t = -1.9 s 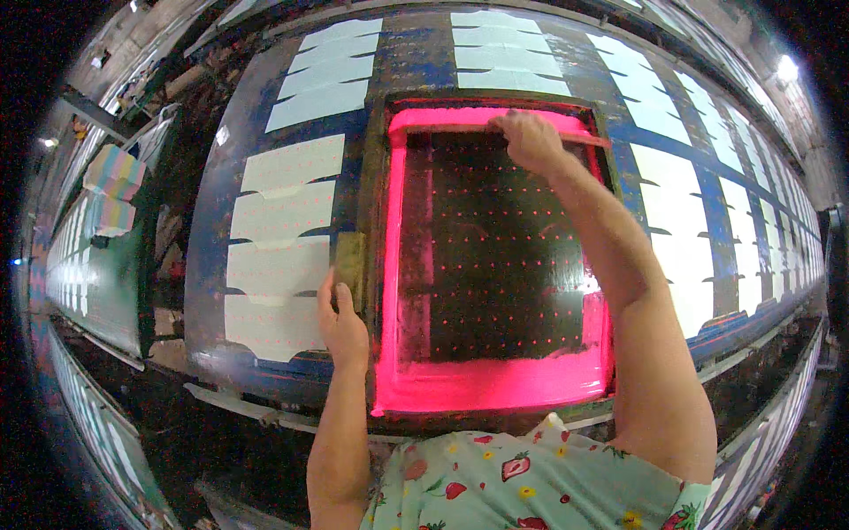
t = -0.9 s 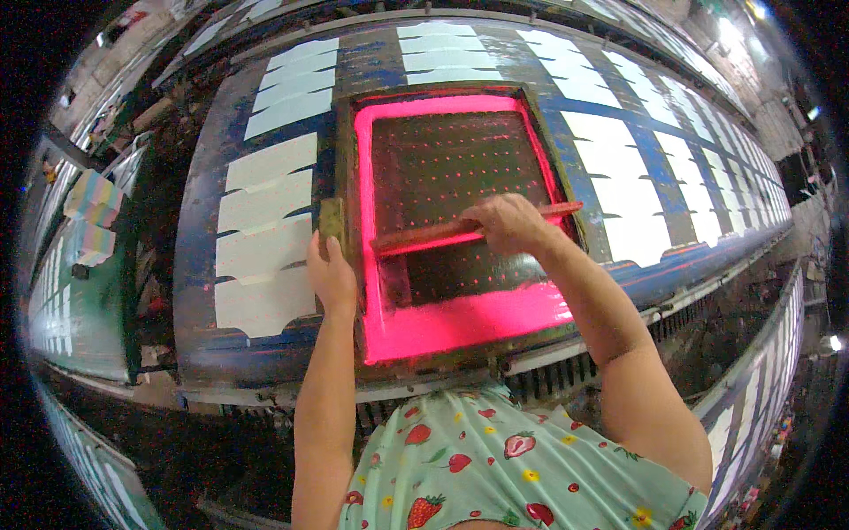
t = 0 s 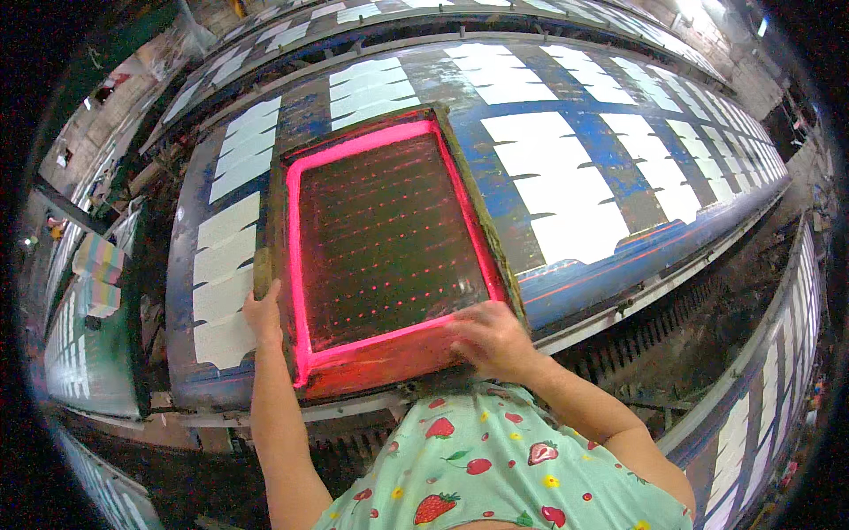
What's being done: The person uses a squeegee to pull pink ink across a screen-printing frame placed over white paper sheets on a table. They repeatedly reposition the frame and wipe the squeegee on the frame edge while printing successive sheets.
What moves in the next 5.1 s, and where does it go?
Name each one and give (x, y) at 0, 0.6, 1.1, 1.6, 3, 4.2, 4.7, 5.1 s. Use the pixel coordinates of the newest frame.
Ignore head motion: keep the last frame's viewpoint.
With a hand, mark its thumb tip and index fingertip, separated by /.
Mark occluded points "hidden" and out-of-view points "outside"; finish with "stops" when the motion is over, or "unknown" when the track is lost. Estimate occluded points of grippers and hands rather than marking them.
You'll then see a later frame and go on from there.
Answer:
wooden screen-printing frame with pink ink: (385, 241) (387, 241) (395, 230) (494, 196) (551, 198) stops
red ink-stained squeegee: (409, 355) (412, 361) (422, 359) (532, 309) (613, 273) (542, 148) (515, 108) (531, 133)
left hand: (277, 280)/(268, 283) (275, 286)/(266, 288) (273, 285)/(268, 282) (364, 238)/(349, 235) (468, 220)/(451, 224) (449, 231)/(436, 225) stops
right hand: (458, 345)/(453, 327) (516, 304)/(515, 288) (534, 290)/(530, 279) (608, 253)/(607, 240) (622, 282)/(610, 266) (552, 151)/(537, 142) (524, 109)/(510, 102) (540, 133)/(529, 130)

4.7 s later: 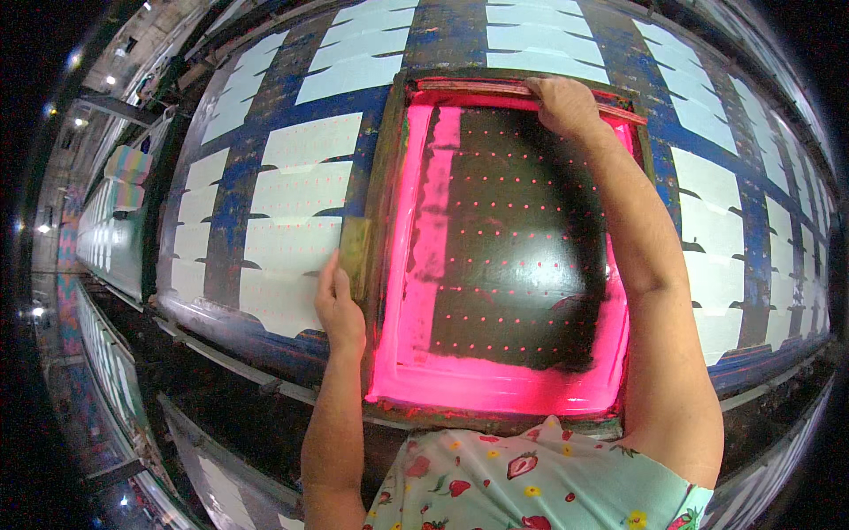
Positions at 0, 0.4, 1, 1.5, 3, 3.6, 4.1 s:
wooden screen-printing frame with pink ink: (507, 241) (511, 244) (521, 257) (525, 252) (503, 237) (517, 238) (560, 240)
red ink-stained squeegee: (533, 95) (537, 145) (523, 369) (509, 418) (492, 393) (504, 396) (540, 425)
left hand: (338, 269)/(337, 252) (341, 262)/(341, 245) (364, 247)/(348, 228) (372, 242)/(347, 223) (342, 249)/(341, 248) (357, 253)/(347, 238) (341, 227)/(328, 210)
right hand: (546, 101)/(529, 85) (547, 148)/(536, 137) (531, 372)/(521, 357) (496, 435)/(509, 408) (739, 321)/(740, 323) (681, 380)/(697, 360) (662, 319)/(656, 296)

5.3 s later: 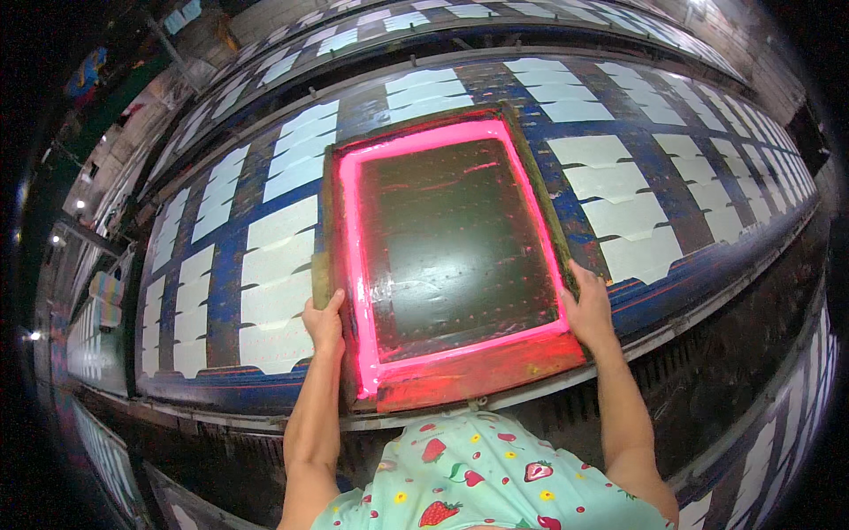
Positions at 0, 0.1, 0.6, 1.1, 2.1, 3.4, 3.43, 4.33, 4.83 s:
wooden screen-printing frame with pink ink: (451, 252) (444, 252) (449, 253) (444, 258) (441, 250) (453, 263) (453, 264) (501, 236) (610, 214)
red ink-stained squeegee: (483, 371) (476, 375) (480, 356) (478, 369) (427, 158) (470, 367) (470, 369) (519, 344) (637, 314)
left hand: (341, 292)/(332, 289) (344, 291)/(336, 289) (343, 282)/(338, 283) (336, 248)/(328, 244) (323, 254)/(316, 250) (333, 256)/(330, 270) (336, 262)/(333, 274) (373, 252)/(361, 248) (521, 242)/(505, 239)
right hand: (560, 290)/(572, 260) (529, 338)/(529, 303) (494, 362)/(471, 348) (496, 376)/(472, 358) (431, 161)/(418, 156) (468, 377)/(462, 363) (465, 382)/(461, 365) (605, 279)/(606, 266) (685, 256)/(683, 249)

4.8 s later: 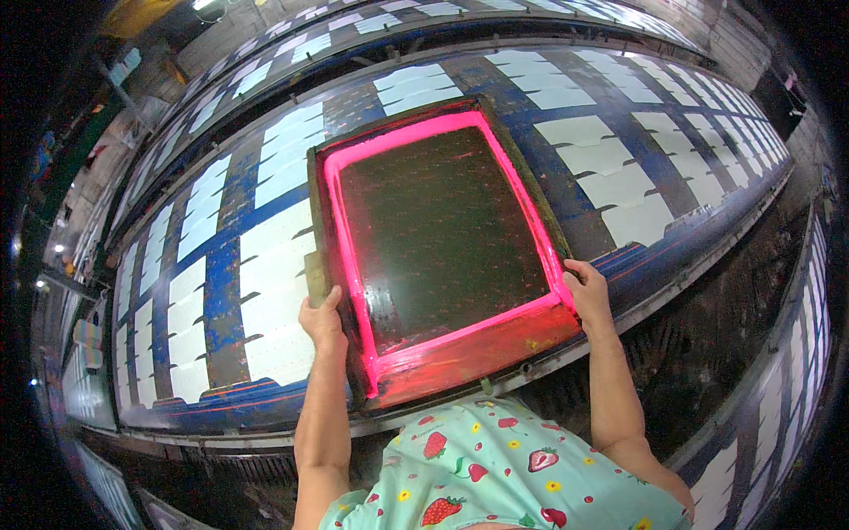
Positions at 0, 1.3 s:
wooden screen-printing frame with pink ink: (438, 242) (462, 247)
red ink-stained squeegee: (480, 354) (509, 328)
left hand: (337, 288)/(325, 286) (351, 273)/(339, 269)
right hand: (563, 275)/(564, 264) (526, 329)/(505, 320)

